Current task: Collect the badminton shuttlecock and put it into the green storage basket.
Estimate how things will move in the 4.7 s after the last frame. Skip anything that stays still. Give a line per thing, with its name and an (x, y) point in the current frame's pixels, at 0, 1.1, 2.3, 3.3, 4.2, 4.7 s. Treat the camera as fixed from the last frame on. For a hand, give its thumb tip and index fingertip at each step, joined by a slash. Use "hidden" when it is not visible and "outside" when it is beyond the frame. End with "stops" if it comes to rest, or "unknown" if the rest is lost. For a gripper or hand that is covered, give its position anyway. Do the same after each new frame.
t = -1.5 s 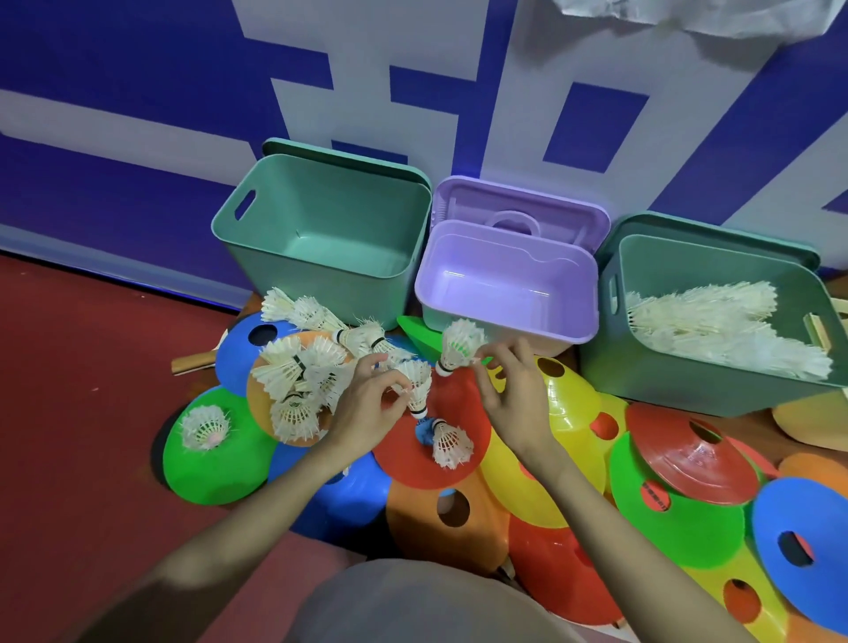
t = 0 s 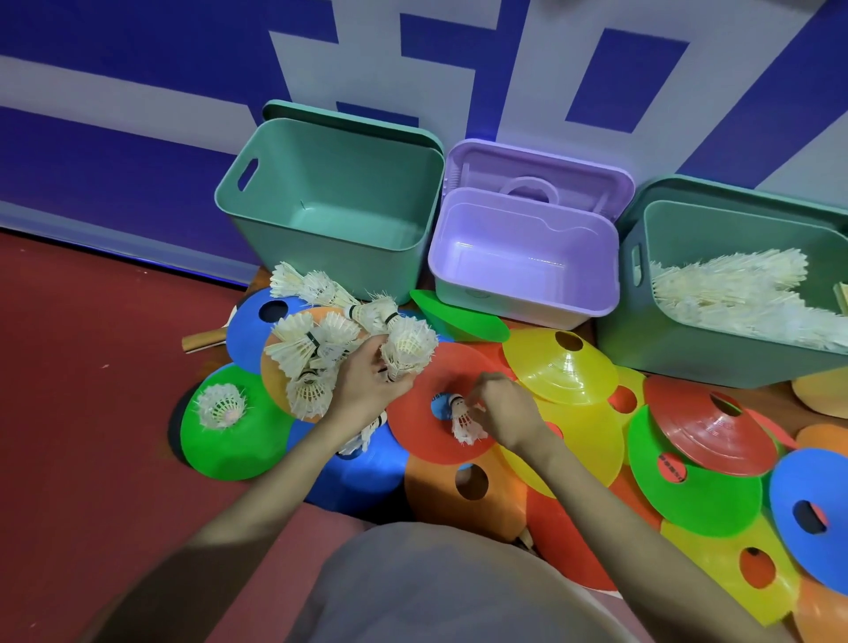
stack of white shuttlecocks: (407, 349) (327, 330) (352, 342) (314, 317) (546, 320) (768, 335)
white shuttlecock: (359, 435) (359, 435) (407, 326) hidden hidden hidden
white shuttlecock: hidden (363, 389) (363, 389) (356, 381) (666, 309) hidden
left hand: (414, 377)/(405, 350) (349, 356)/(328, 335) (369, 370)/(350, 340) (336, 356)/(320, 337) (526, 355)/(506, 331) (708, 359)/(679, 327)
right hand: (477, 405)/(473, 404) (397, 366)/(398, 369) (428, 320)/(426, 330) (375, 379)/(369, 367) (681, 309)/(688, 310) (777, 328)/(779, 327)

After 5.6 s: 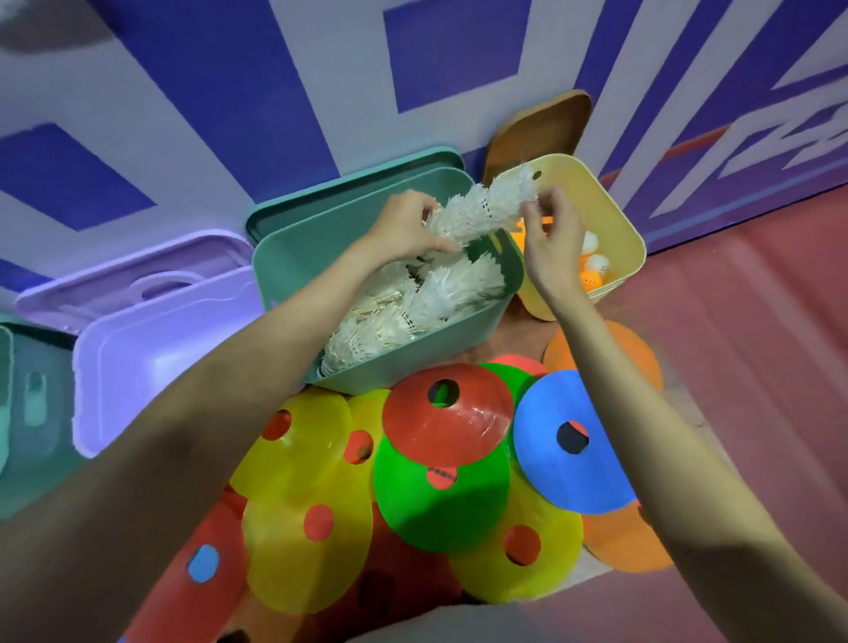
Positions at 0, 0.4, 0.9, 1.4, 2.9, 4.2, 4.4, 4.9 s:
stack of white shuttlecocks: (480, 211) (440, 228) (430, 232) (433, 243) (278, 337) (278, 337) (278, 337) hidden
stack of white shuttlecocks: hidden hidden hidden hidden (12, 566) (6, 606) outside outside
left hand: (463, 253)/(434, 237) (428, 271)/(405, 235) (418, 276)/(392, 261) (432, 276)/(420, 250) (19, 568)/(8, 547) (41, 626)/outside outside outside
right hand: (529, 203)/(523, 210) (485, 215)/(484, 219) (477, 212)/(470, 188) (486, 233)/(483, 221) (108, 564)/(77, 526) (30, 573)/(23, 581) outside outside

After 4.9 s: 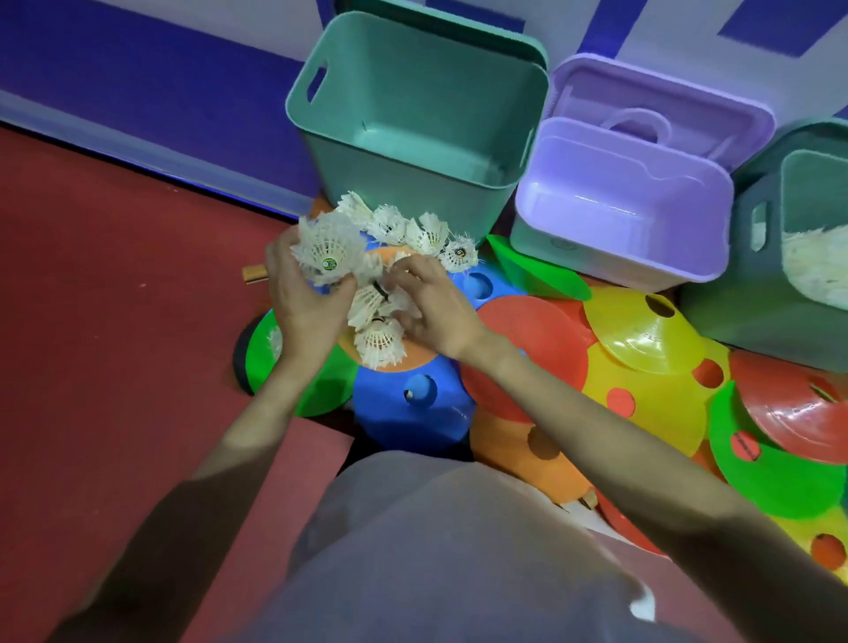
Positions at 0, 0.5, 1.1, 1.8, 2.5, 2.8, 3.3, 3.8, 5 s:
stack of white shuttlecocks: (329, 249) (296, 273) (340, 289) (320, 296) (346, 293) (367, 289) (355, 283) (365, 287) (759, 301)
white shuttlecock: (367, 304) (361, 314) (368, 230) hidden hidden hidden hidden hidden hidden
white shuttlecock: (380, 342) (380, 342) (380, 342) (386, 344) (420, 252) (386, 265) hidden hidden hidden
left hand: (348, 277)/(309, 239) (318, 294)/(276, 262) (355, 313)/(297, 256) (327, 330)/(293, 287) (341, 324)/(321, 277) (360, 322)/(345, 270) (352, 315)/(322, 273) (353, 321)/(329, 275) (693, 295)/(749, 245)
right hand: (398, 315)/(385, 282) (372, 305)/(334, 294) (378, 253)/(392, 254) (390, 327)/(384, 304) (434, 250)/(431, 264) (393, 262)/(406, 280) (422, 270)/(445, 266) (446, 274)/(452, 250) (821, 334)/(823, 320)

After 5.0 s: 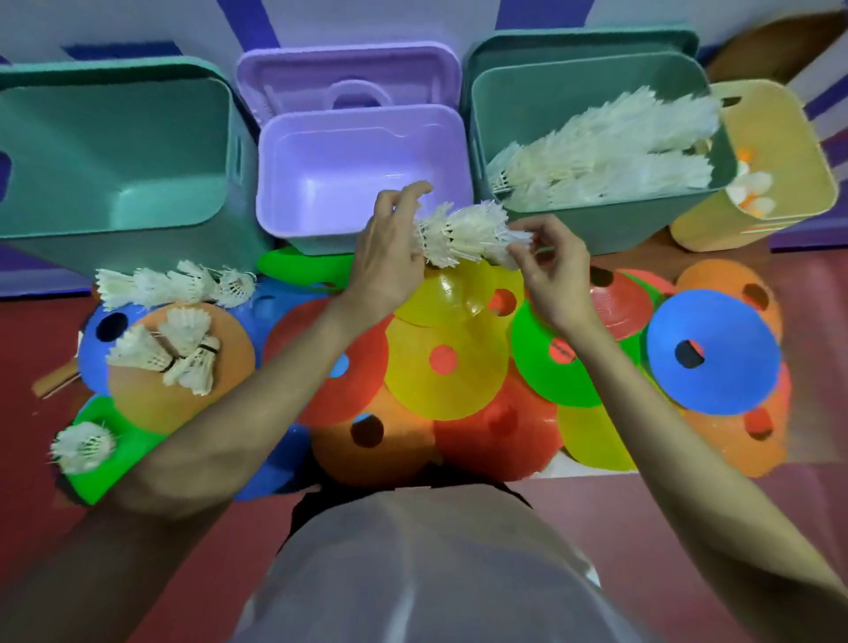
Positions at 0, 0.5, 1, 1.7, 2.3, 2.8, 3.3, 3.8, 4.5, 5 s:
stack of white shuttlecocks: (464, 235) (580, 86) (553, 103) (530, 116) (521, 127) (521, 127) hidden hidden hidden hidden
stack of white shuttlecocks: (139, 350) (139, 350) (139, 350) (139, 350) (139, 350) (139, 350) (141, 349) (153, 356) (143, 371) (135, 377)
white shuttlecock: (193, 369) (193, 369) (193, 369) (193, 369) (193, 369) (193, 369) (185, 375) (200, 347) hidden hidden
white shuttlecock: (186, 330) (186, 330) (186, 330) (186, 330) (186, 330) (186, 330) (186, 330) (186, 330) (211, 357) (231, 336)
left hand: (401, 254)/(425, 190) (521, 101)/(543, 32) (515, 131)/(514, 105) (507, 118)/(504, 98) (336, 290)/(329, 266) (154, 378)/(142, 354) (139, 367)/(125, 352) (167, 370)/(141, 364) (157, 394)/(90, 362) (148, 399)/(110, 375)
right hand: (514, 246)/(511, 233) (647, 76)/(638, 74) (600, 73)/(587, 70) (567, 125)/(562, 89) (416, 303)/(408, 278) (246, 378)/(239, 351) (193, 386)/(192, 365) (218, 338)/(209, 339) (167, 346)/(166, 351) (208, 348)/(221, 351)

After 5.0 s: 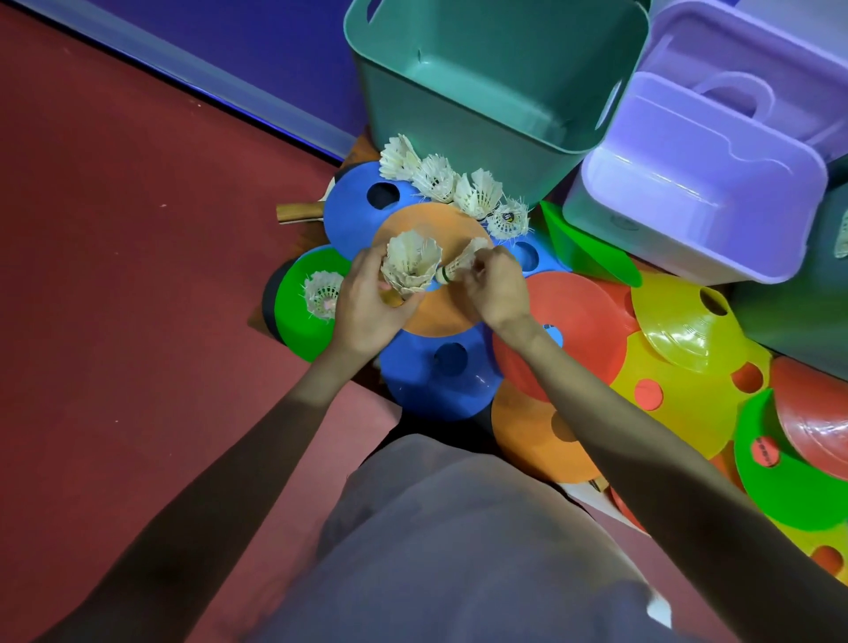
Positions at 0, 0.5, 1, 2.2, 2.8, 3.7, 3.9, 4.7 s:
stack of white shuttlecocks: (411, 262) (432, 268) (330, 254) (361, 265) (452, 226) (455, 221) (488, 219) (815, 296)
white shuttlecock: (464, 261) (452, 242) hidden hidden hidden hidden hidden hidden
white shuttlecock: (323, 294) (323, 294) hidden (423, 210) hidden hidden hidden hidden
frayed white shuttlecock: (507, 219) (507, 219) (507, 219) hidden hidden (522, 227) (573, 241) hidden
left hand: (424, 293)/(396, 250) (435, 297)/(423, 252) (348, 291)/(310, 259) (354, 304)/(335, 264) (436, 270)/(425, 217) (442, 260)/(432, 207) (468, 259)/(464, 210) (777, 328)/(814, 276)
right hand: (471, 269)/(476, 278) (465, 272)/(461, 271) (413, 261)/(405, 241) (459, 229)/(453, 236) (525, 214)/(526, 198) (543, 218)/(547, 227) (604, 231)/(604, 248) outside

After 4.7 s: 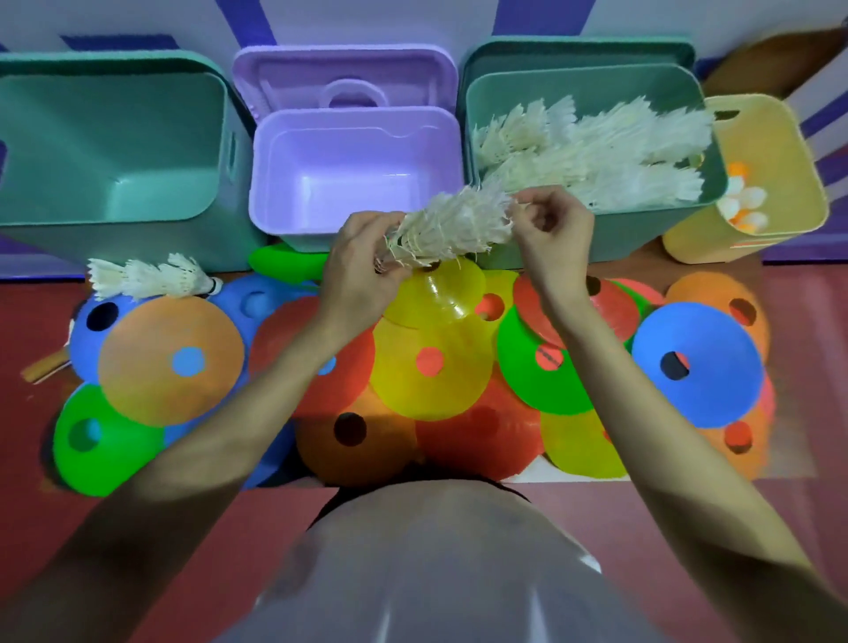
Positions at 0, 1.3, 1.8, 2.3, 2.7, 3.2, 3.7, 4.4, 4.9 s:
stack of white shuttlecocks: (448, 228) (610, 106) (600, 112) (606, 117) (599, 109) (599, 109) (599, 109) hidden hidden
white shuttlecock: (188, 277) (188, 277) (188, 277) (188, 277) (188, 277) (188, 277) (188, 277) (187, 270) (172, 250)
white shuttlecock: (143, 280) (143, 280) (143, 280) (143, 280) (143, 280) (143, 280) (143, 280) (143, 280) (101, 290)
left hand: (406, 274)/(403, 222) (584, 125)/(582, 103) (597, 118)/(598, 90) (614, 128)/(615, 91) (568, 108)/(564, 76) (353, 220)/(350, 197) (150, 304)/(150, 281) (141, 293)/(131, 282) (119, 286)/(116, 286)
right hand: (509, 208)/(511, 204) (684, 86)/(698, 64) (654, 97)/(664, 88) (647, 103)/(664, 88) (606, 139)/(630, 107) (427, 233)/(429, 199) (255, 304)/(236, 270) (208, 284)/(209, 283) (171, 262)/(186, 262)

